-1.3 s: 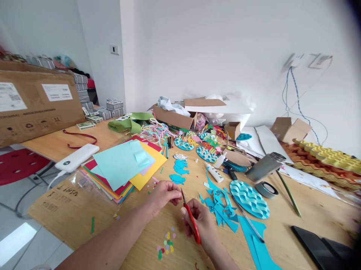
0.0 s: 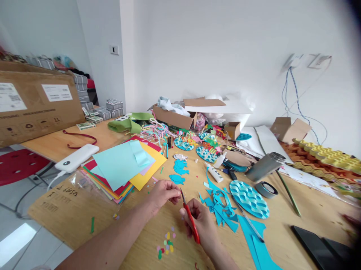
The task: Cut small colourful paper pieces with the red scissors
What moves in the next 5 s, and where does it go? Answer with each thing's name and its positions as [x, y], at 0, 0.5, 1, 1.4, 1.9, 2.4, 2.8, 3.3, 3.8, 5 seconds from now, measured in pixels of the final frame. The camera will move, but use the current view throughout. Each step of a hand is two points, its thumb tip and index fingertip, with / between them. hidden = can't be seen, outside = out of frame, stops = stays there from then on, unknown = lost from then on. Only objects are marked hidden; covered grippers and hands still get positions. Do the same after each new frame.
red-handled scissors: [190, 214] [190, 215] [190, 215] [190, 215] [190, 215] [193, 211] [192, 212] [194, 211] [196, 208] [196, 209]
small red paper piece: [181, 192] [181, 192] [182, 192] [181, 192] [181, 193] [173, 234] [166, 249] stops
left hand: [182, 193]/[181, 194] [182, 194]/[181, 196] [183, 192]/[182, 195] [182, 193]/[181, 194] [181, 193]/[180, 194] [172, 230]/[174, 230] [164, 242]/[167, 246] [168, 184]/[165, 186] [156, 194]/[160, 195] [155, 193]/[158, 197]
right hand: [178, 209]/[188, 215] [178, 209]/[187, 215] [178, 209]/[188, 215] [178, 209]/[188, 215] [178, 210]/[188, 215] [181, 206]/[191, 211] [180, 206]/[190, 213] [183, 204]/[191, 212] [186, 200]/[194, 209] [185, 201]/[193, 209]

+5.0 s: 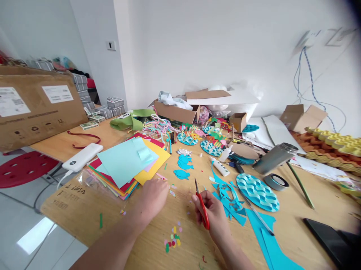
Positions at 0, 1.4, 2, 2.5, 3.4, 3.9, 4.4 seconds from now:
left hand: [160, 189]/[163, 193] [186, 196]/[182, 197] [189, 202]/[185, 205] [178, 236]/[180, 242] [155, 189]/[157, 193] [155, 192]/[156, 195] unknown

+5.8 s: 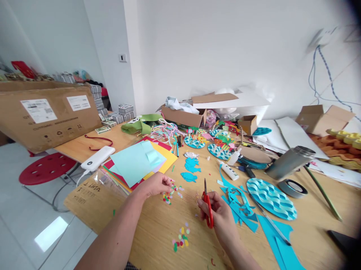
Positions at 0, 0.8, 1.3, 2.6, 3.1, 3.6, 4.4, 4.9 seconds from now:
red-handled scissors: [208, 202] [207, 203] [206, 204] [196, 217] [194, 218] [197, 215] [200, 205] [205, 202]
small green paper piece: hidden hidden [174, 186] [184, 194] [180, 190] [182, 193] [190, 206] [195, 202]
left hand: [174, 191]/[170, 191] [176, 191]/[171, 195] [179, 190]/[173, 195] [187, 197]/[182, 201] [182, 191]/[180, 197] [183, 194]/[182, 199] [189, 209]/[186, 216] [196, 201]/[192, 207]
right hand: [197, 201]/[205, 203] [196, 201]/[204, 204] [195, 202]/[203, 204] [186, 217]/[194, 214] [183, 220]/[192, 217] [186, 220]/[195, 214] [190, 206]/[199, 205] [197, 200]/[204, 202]

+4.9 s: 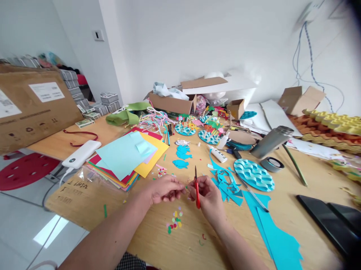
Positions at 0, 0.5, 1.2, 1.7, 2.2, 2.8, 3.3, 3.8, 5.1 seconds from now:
red-handled scissors: [196, 187] [195, 192] [200, 186] [197, 189] [192, 195] stops
small green paper piece: [186, 187] [187, 187] [189, 185] [188, 183] [185, 176] stops
left hand: [187, 186]/[184, 192] [187, 189]/[185, 190] [190, 187]/[187, 186] [187, 183]/[185, 184] [186, 176]/[184, 178] stops
right hand: [188, 186]/[195, 186] [188, 188]/[193, 188] [190, 184]/[199, 184] [189, 185]/[196, 187] [182, 190]/[190, 194] [183, 190]/[188, 194] [182, 190]/[190, 194] [182, 190]/[190, 195] [181, 193]/[189, 196]

